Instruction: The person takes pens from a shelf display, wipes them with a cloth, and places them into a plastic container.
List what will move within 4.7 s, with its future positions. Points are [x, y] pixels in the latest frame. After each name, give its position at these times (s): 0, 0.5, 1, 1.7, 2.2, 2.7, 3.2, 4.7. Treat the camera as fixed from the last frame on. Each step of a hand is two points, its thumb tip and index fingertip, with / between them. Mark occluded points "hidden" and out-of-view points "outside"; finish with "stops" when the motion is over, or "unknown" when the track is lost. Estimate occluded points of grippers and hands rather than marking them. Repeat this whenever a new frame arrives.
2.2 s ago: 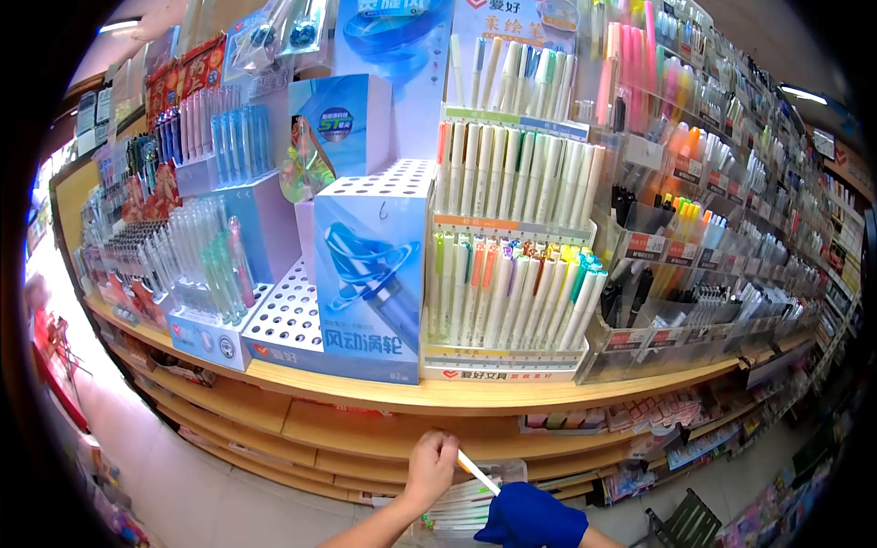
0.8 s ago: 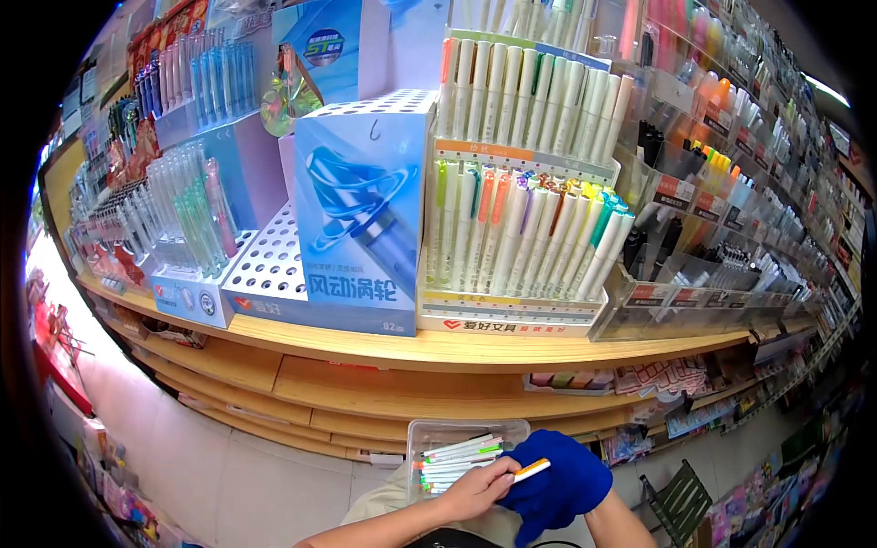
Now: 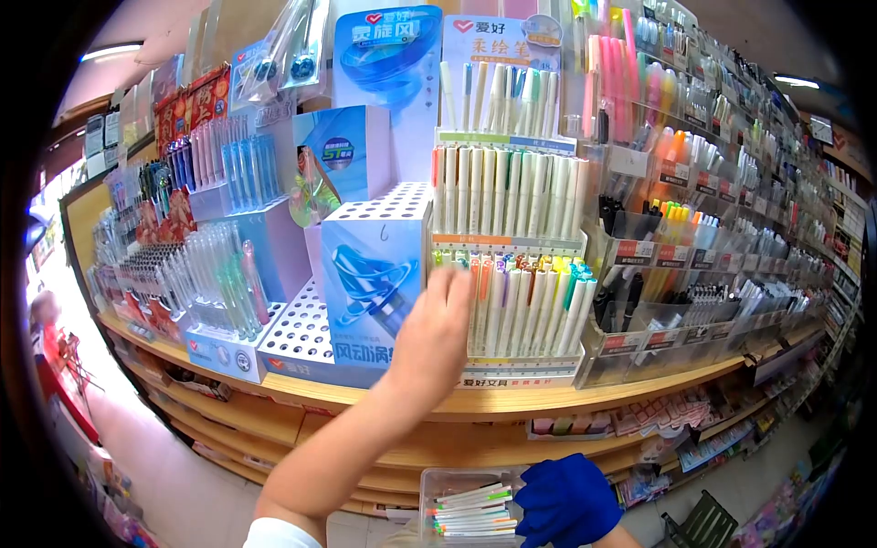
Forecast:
blue cloth: [567, 501] [570, 507] [535, 508] [539, 520] [539, 521] [548, 500] [554, 509] [584, 513]
white pen with green tip: [455, 271] [452, 248] [511, 464] [483, 467] [511, 497] [518, 507] [513, 515] hidden
pair of white pens with lime clips: [441, 260] [441, 260] [441, 260] [441, 260] [441, 260] [441, 260] [441, 260] [442, 317]
left hand: [460, 312]/[468, 282] [463, 234]/[461, 214] [517, 464]/[519, 448] [466, 449]/[468, 440] [504, 494]/[512, 491] [517, 506]/[526, 506] [502, 517]/[512, 525] [442, 257]/[443, 258]
right hand: [548, 503]/[539, 490] [557, 511]/[540, 498] [491, 490]/[489, 480] [501, 518]/[502, 519] [499, 515]/[499, 519] [511, 509]/[525, 491] [508, 525]/[516, 509] [549, 542]/[568, 541]

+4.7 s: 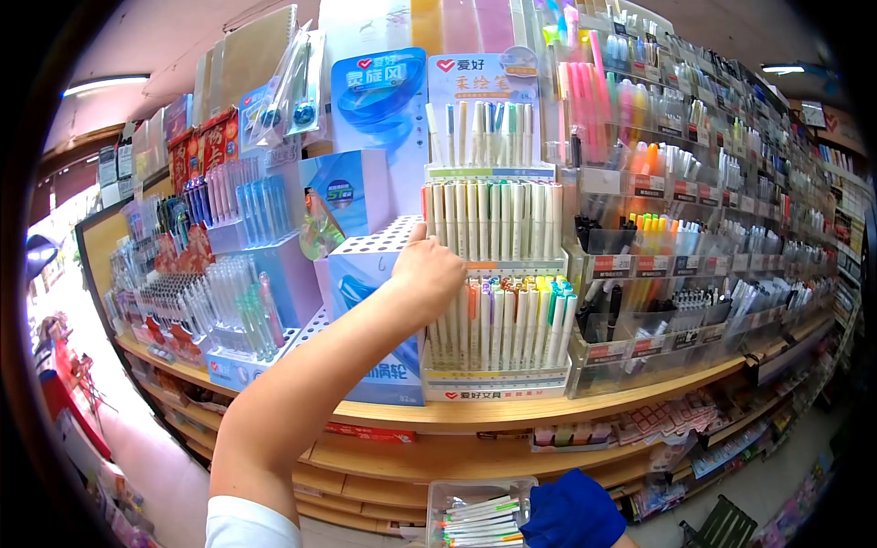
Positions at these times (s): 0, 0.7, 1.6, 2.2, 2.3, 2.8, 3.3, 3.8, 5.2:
blue cloth: [573, 512] [570, 506] [521, 509] [513, 509] [509, 514] [527, 494] [528, 503] [546, 484] [542, 497]
pair of white pens with lime clips: [437, 336] [420, 263] [492, 502] [473, 472] [463, 472] [505, 529] [510, 500] [512, 513] [505, 514]
left hand: [434, 282]/[435, 283] [400, 228]/[398, 219] [485, 491]/[484, 488] [483, 471]/[489, 471] [460, 460]/[469, 462] [512, 512]/[519, 505] [498, 507]/[498, 517] [496, 515]/[508, 522] [504, 511]/[515, 507]
right hand: [539, 541]/[557, 539] [550, 489]/[554, 505] [496, 535]/[499, 538] [481, 512]/[492, 521] [483, 518]/[489, 529] [495, 500]/[497, 491] [486, 513]/[492, 483] [512, 507]/[506, 483] [504, 511]/[511, 477]

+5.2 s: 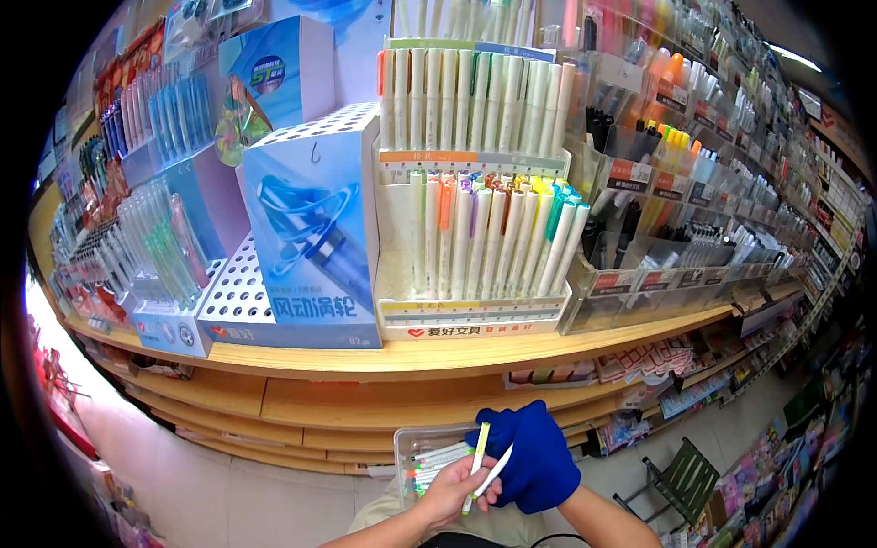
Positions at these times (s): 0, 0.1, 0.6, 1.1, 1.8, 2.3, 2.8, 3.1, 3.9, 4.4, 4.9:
blue cloth: [532, 455] [530, 456] [524, 467] [516, 491] [524, 444] [539, 440] [507, 482] [511, 487] [568, 476] [557, 485] [561, 498]
pair of white pens with lime clips: [484, 466] [484, 466] [475, 447] [449, 425] [490, 498] [498, 469] [470, 433] [447, 423] hidden hidden hidden
left hand: [487, 470]/[498, 463] [490, 470]/[496, 465] [464, 445]/[471, 442] [435, 401]/[450, 405] [505, 488]/[520, 492] [496, 486]/[498, 493] [470, 430]/[470, 436] [429, 384]/[431, 398] [460, 312]/[471, 280] [434, 199]/[434, 174] [424, 195]/[425, 182]
right hand: [490, 474]/[492, 431] [494, 469]/[497, 436] [483, 485]/[479, 454] [486, 507]/[487, 506] [493, 476]/[471, 437] [498, 453]/[506, 438] [475, 489]/[471, 471] [480, 504]/[482, 492] [538, 521]/[543, 522] [529, 497]/[513, 489] [527, 501]/[525, 497]

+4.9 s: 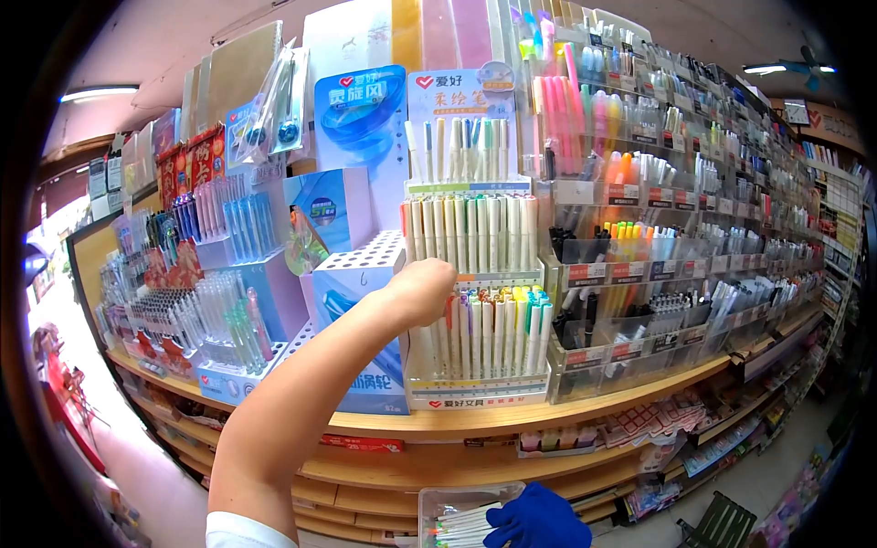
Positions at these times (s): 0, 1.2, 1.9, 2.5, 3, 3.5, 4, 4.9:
blue cloth: [539, 519] [546, 535] [552, 535] [519, 516] [509, 516] [512, 526] [500, 520] [507, 526]
bunch of three white pens (green, orange, blue clips): [441, 342] [444, 343] [434, 290] [496, 486] [484, 517] [465, 496] [469, 509] [482, 511]
left hand: [437, 305]/[437, 296] [439, 308]/[441, 296] [430, 244]/[427, 237] [499, 481]/[505, 469] [494, 490]/[488, 498] [462, 462]/[460, 475] [472, 478]/[466, 491] [490, 478]/[482, 489]
right hand: [509, 519]/[509, 518] [520, 533]/[510, 544] outside [489, 534]/[487, 514] [464, 526]/[458, 518] [468, 529]/[475, 532] [466, 525]/[459, 524] outside/[459, 536]

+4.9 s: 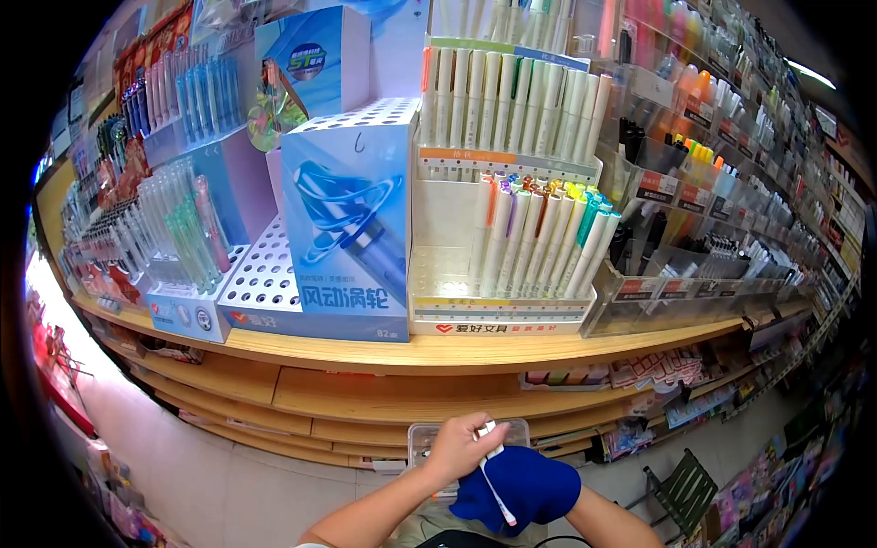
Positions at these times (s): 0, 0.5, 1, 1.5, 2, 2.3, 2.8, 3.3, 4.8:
blue cloth: [523, 488] [526, 492] [532, 502] [539, 501] [523, 455] [549, 453] [541, 452] [550, 451] [540, 453]
bunch of three white pens (green, orange, blue clips): [492, 466] [499, 478] [490, 449] [472, 427] [511, 490] [516, 474] [505, 462] [514, 462] [513, 455]
left hand: [505, 427]/[493, 439] [497, 433]/[500, 436] [472, 412]/[482, 407] [483, 428]/[496, 431] [523, 484]/[525, 493] [523, 484]/[530, 487] [516, 473]/[517, 475] [520, 481]/[525, 480] [513, 484]/[523, 487]
right hand: [486, 516]/[467, 499] [487, 495]/[468, 491] [497, 487]/[478, 493] [504, 522]/[501, 510] [506, 450]/[511, 426] [515, 474]/[518, 426] [520, 440]/[521, 428] [517, 456]/[526, 432] [511, 445]/[512, 429]

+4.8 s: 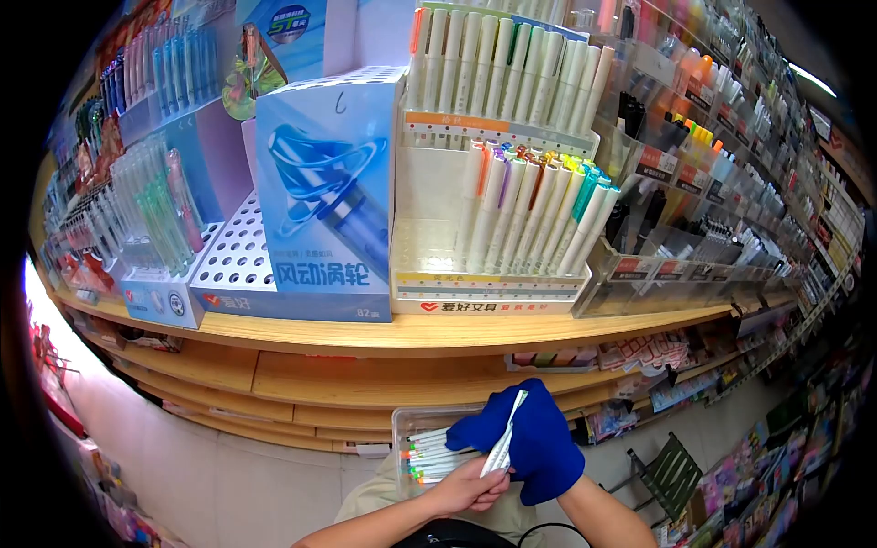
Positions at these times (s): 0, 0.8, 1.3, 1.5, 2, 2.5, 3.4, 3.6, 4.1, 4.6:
blue cloth: [532, 438] [529, 446] [551, 434] [518, 466] [521, 475] [529, 475] [584, 454] [586, 458] [572, 458] [565, 462]
bunch of three white pens (green, orange, blue clips): [503, 441] [509, 437] [510, 430] [506, 423] [488, 433] [433, 419] hidden hidden hidden hidden
left hand: [504, 471]/[514, 475] [513, 477]/[515, 481] [503, 472]/[509, 476] [501, 468]/[501, 476] [491, 438]/[492, 425] [398, 369]/[420, 371] [519, 276]/[517, 229] [505, 185]/[498, 137] [508, 178]/[507, 139] [519, 168]/[508, 150]
right hand: [501, 431]/[501, 414] [502, 436]/[505, 426] [527, 430]/[529, 422] [500, 458]/[499, 449] [477, 453]/[466, 452] [503, 492]/[495, 489] [550, 450]/[544, 432] [564, 443]/[550, 446] [536, 471]/[531, 452] [526, 471]/[523, 459]

